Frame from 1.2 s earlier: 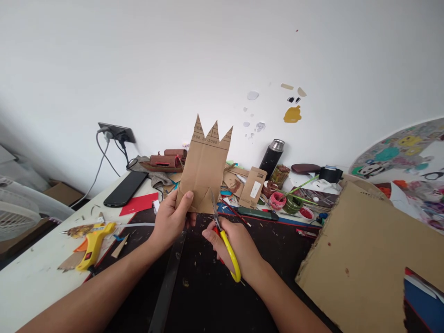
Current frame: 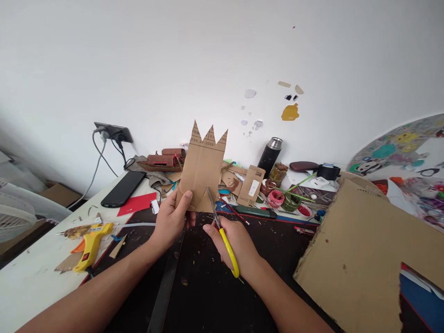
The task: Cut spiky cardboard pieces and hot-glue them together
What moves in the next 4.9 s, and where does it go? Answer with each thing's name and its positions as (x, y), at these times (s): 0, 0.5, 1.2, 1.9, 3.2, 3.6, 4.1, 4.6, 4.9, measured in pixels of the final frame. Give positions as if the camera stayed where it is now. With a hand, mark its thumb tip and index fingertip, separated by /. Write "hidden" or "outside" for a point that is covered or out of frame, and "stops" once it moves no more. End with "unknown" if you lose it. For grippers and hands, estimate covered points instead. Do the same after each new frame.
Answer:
right hand: (204, 226)/(210, 234) (208, 224)/(209, 234) (192, 239)/(205, 229) (191, 246)/(202, 227) (202, 227)/(207, 233) (203, 226)/(209, 234) (207, 223)/(212, 233) stops

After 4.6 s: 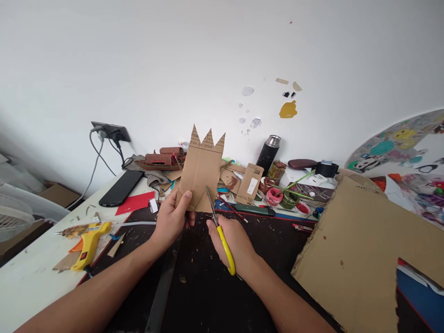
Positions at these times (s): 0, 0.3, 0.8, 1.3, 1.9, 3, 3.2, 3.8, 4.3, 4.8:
right hand: (208, 221)/(209, 230) (207, 221)/(208, 231) (198, 227)/(205, 229) (190, 243)/(203, 224) (196, 228)/(204, 228) (201, 223)/(208, 232) (203, 223)/(209, 231) (189, 243)/(203, 227) (189, 247)/(201, 227) (194, 230)/(204, 226)

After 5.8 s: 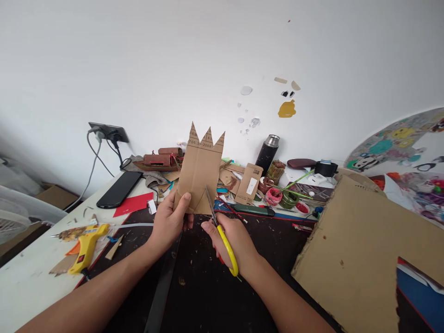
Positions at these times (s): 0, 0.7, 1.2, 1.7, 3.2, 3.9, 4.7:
right hand: (201, 222)/(207, 231) (206, 220)/(212, 233) (208, 221)/(209, 231) (208, 222)/(208, 233) (187, 255)/(203, 229) (187, 259)/(202, 229) (186, 262)/(204, 231)

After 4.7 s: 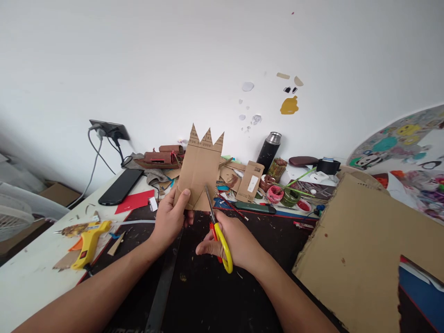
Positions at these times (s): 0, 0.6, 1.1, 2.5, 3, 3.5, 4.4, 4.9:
right hand: (188, 258)/(205, 228) (187, 259)/(204, 229) (188, 260)/(204, 229) (201, 224)/(204, 227) (203, 222)/(205, 231) (205, 220)/(209, 231) (209, 219)/(208, 230) (204, 222)/(203, 226)

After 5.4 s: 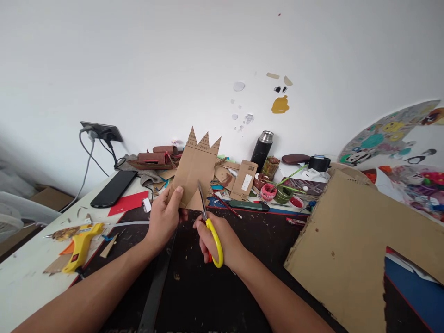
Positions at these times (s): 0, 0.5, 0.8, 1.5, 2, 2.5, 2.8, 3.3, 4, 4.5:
spiky cardboard piece: (195, 172) (155, 152) (169, 163) (179, 170) (188, 184) (188, 190) stops
scissors with yellow and red handles: (207, 221) (212, 220) (214, 218) (193, 234) stops
left hand: (180, 185)/(179, 196) (161, 174)/(161, 182) (174, 180)/(171, 184) (188, 187)/(185, 190) (205, 208)/(207, 207) (198, 196)/(198, 202) (197, 196)/(197, 202) (196, 195)/(196, 197) (196, 195)/(195, 207) (196, 194)/(195, 205)
right hand: (194, 225)/(191, 229) (200, 221)/(203, 227) (202, 223)/(211, 221) (199, 230)/(199, 231) (207, 206)/(212, 215) (210, 203)/(213, 214) (212, 201)/(215, 214) (211, 201)/(218, 215) (215, 198)/(221, 216) (216, 196)/(224, 216)

